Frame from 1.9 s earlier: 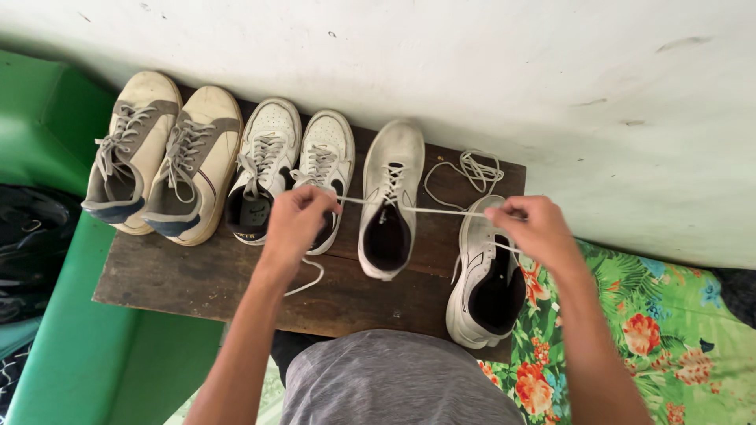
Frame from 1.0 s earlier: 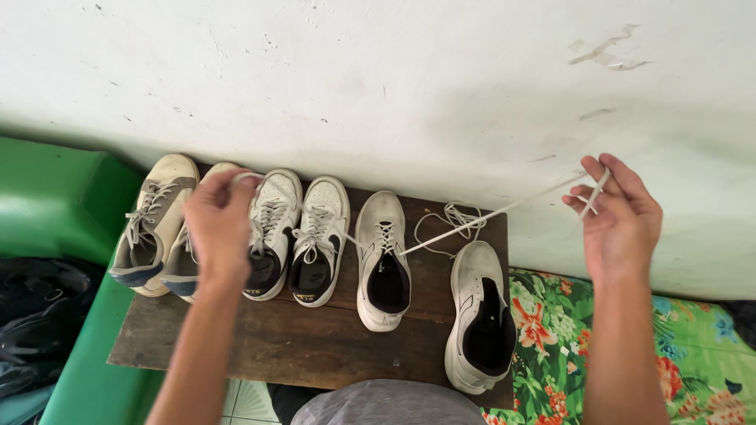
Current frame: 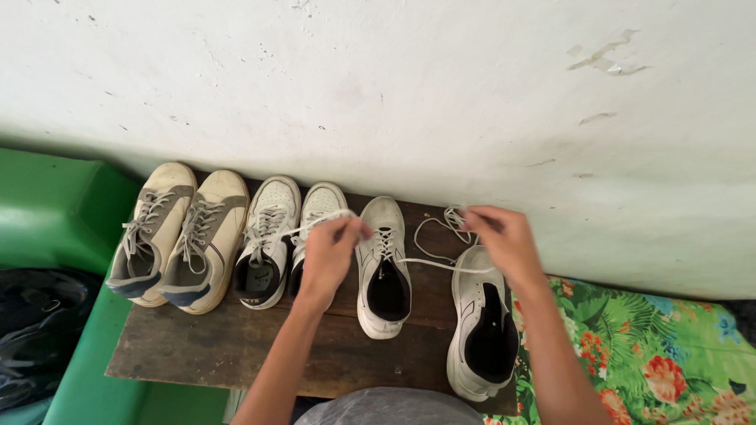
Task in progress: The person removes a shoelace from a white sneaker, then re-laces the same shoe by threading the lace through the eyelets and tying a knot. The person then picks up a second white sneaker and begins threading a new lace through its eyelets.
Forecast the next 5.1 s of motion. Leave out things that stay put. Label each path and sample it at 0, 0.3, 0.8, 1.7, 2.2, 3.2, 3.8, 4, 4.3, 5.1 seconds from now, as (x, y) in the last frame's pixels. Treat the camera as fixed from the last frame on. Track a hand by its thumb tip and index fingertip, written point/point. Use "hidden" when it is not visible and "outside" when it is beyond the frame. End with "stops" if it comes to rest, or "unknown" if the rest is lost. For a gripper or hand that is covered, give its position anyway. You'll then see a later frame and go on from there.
left hand: (356, 225)/(367, 239) (394, 214)/(396, 222) (393, 212)/(395, 217) (361, 231)/(366, 233) (292, 207)/(287, 214) (261, 278)/(248, 273) (365, 266)/(365, 262) (353, 275)/(358, 275) (380, 249)/(378, 246) (385, 252)/(379, 253)
right hand: (466, 215)/(460, 211) (384, 248)/(379, 245) (392, 244)/(390, 230) (395, 223)/(381, 236) (432, 214)/(423, 217) (484, 248)/(493, 238) (407, 268)/(404, 263) (425, 266)/(418, 270) (390, 258)/(394, 238) (388, 258)/(389, 251)

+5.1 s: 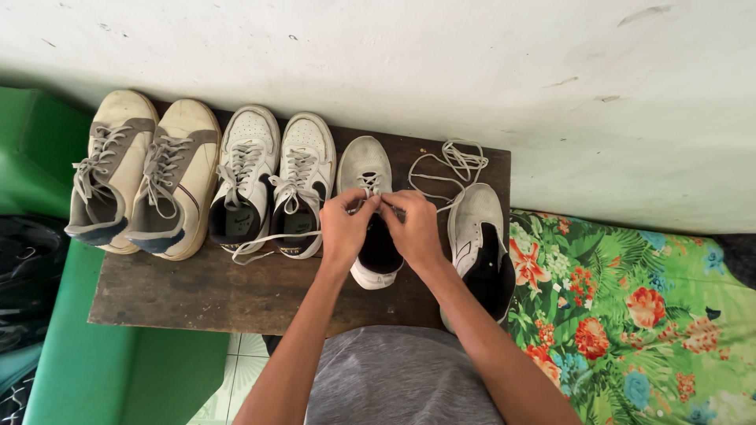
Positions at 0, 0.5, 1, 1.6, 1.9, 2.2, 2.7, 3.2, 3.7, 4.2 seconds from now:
right hand: (380, 205)/(380, 197) (382, 203)/(378, 200) (380, 207)/(375, 209) (386, 206)/(379, 214) (384, 205)/(379, 215) (383, 206)/(378, 217) (387, 205)/(387, 203) (382, 210)/(383, 204) (382, 212)/(377, 194) (387, 205)/(376, 193)

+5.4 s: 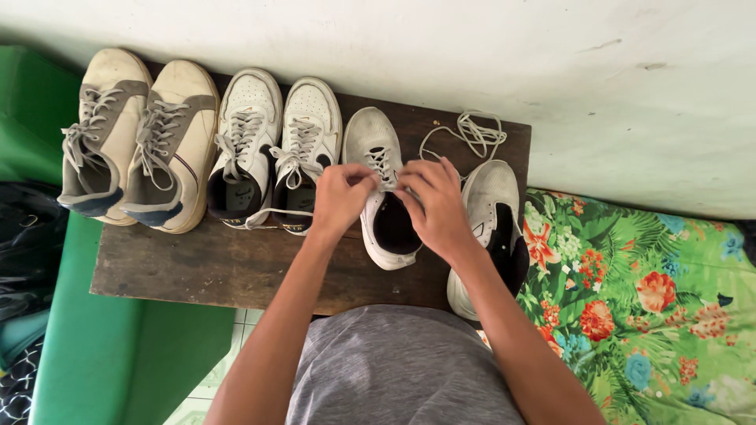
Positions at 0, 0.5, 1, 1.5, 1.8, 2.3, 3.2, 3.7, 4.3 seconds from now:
white shoelace: (383, 177) (391, 189) (382, 187) (381, 190) (385, 196) (383, 185) stops
left hand: (375, 177)/(372, 174) (379, 170)/(378, 171) (362, 189)/(353, 185) (333, 190)/(338, 179) (372, 195)/(384, 170) (385, 189)/(381, 182) (346, 185)/(351, 179) (369, 174)/(373, 173) (376, 193)/(380, 183)
right hand: (398, 193)/(400, 186) (400, 230)/(399, 221) (415, 219)/(417, 190) (436, 217)/(437, 213) (417, 200)/(413, 183) (395, 184)/(398, 175) (388, 200)/(388, 194) (382, 211)/(378, 201) (383, 210)/(377, 198)

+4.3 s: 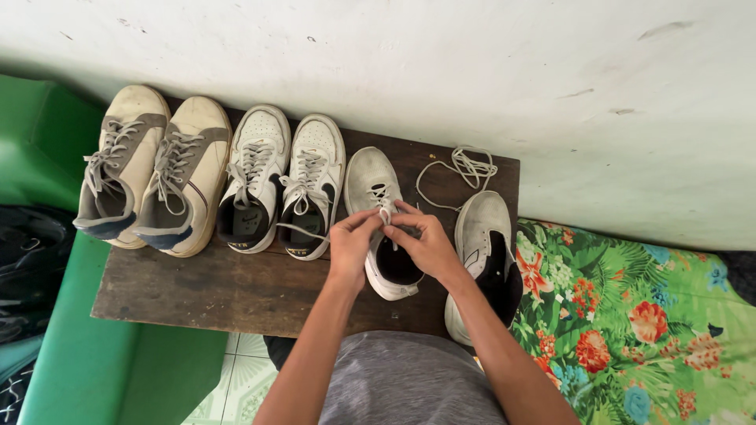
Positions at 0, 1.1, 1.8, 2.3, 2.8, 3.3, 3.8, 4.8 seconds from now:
left hand: (379, 217)/(383, 209) (382, 220)/(380, 213) (383, 213)/(383, 211) (386, 217)/(384, 213) (389, 215)/(389, 211) (387, 208)/(381, 209) (386, 200)/(378, 203) (371, 210)/(374, 206)
right hand: (387, 232)/(381, 222) (398, 215)/(401, 213) (391, 222)/(393, 215) (395, 221)/(388, 208) (392, 231)/(395, 216) (401, 225)/(401, 219) (420, 252)/(418, 247) (428, 235)/(428, 222)

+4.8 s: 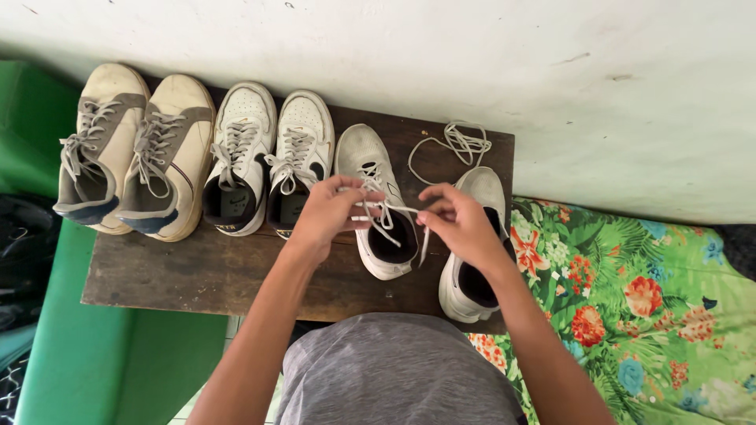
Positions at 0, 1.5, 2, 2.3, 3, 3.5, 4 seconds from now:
white running sneaker: (374, 202) (374, 201) (362, 183) (357, 182) (362, 185) (349, 180) (319, 179)
white shoelace: (382, 204) (360, 179) stops
beige sneaker with grey and navy trim: (102, 148) (102, 148) (102, 148) (102, 148) (104, 145) (59, 149) (59, 149)
beige sneaker with grey and navy trim: (169, 157) (169, 157) (169, 157) (169, 157) (185, 157) (173, 147) (157, 145)
white Nike sneaker with black swoosh: (240, 158) (232, 154) (235, 161) (231, 157) (198, 154) stops
white Nike sneaker with black swoosh: (300, 162) (299, 162) (300, 162) (297, 160) (268, 172) stops
left hand: (361, 191)/(365, 187) (305, 183)/(285, 157) (320, 208)/(288, 151) (305, 207)/(277, 153) (173, 193)/(135, 184) (192, 206)/(142, 137) (180, 199)/(130, 135)
right hand: (421, 216)/(421, 202) (403, 224)/(416, 232) (383, 216)/(385, 219) (365, 209)/(380, 225) (347, 198)/(361, 200) (349, 201)/(358, 198) (321, 202)/(334, 200)

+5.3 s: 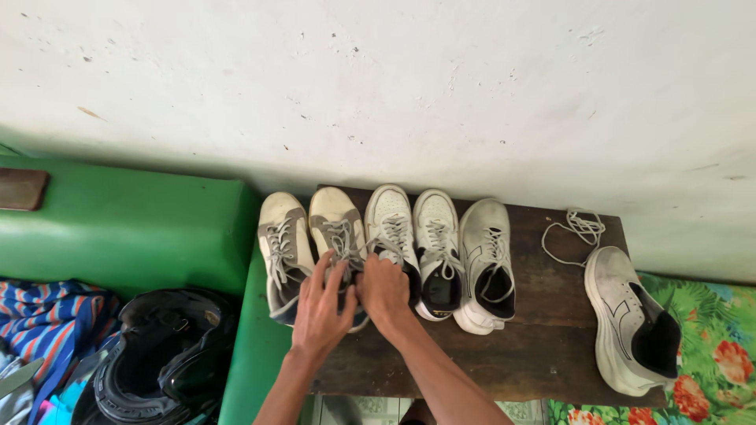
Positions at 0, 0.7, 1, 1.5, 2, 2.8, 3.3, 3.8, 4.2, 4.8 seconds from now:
white running sneaker: (486, 266) (486, 266) (486, 266) (486, 266) (486, 266) (509, 267) (513, 257) (517, 258) (518, 265) (557, 258)
beige sneaker with grey and navy trim: (285, 257) (298, 244) (304, 246) (306, 243) (316, 245) (309, 240) (310, 239) (315, 245) (312, 243) (412, 262)
beige sneaker with grey and navy trim: (338, 250) (357, 252) (358, 253) (359, 248) (366, 251) stops
left hand: (349, 289)/(342, 261) (318, 275)/(316, 241) (323, 254)/(295, 240) (322, 283)/(314, 231) (298, 278)/(316, 230) (298, 280)/(287, 236) (294, 286)/(290, 241) (303, 282)/(295, 239) (304, 269)/(292, 227) (506, 235)/(508, 214)
right hand: (361, 274)/(371, 272) (374, 272)/(389, 268) (372, 273)/(388, 263) (356, 314)/(366, 291) (354, 313)/(369, 296) (520, 293)/(525, 272) (528, 282)/(529, 260) (538, 279)/(538, 258) (516, 290)/(530, 271) (641, 299)/(645, 286)

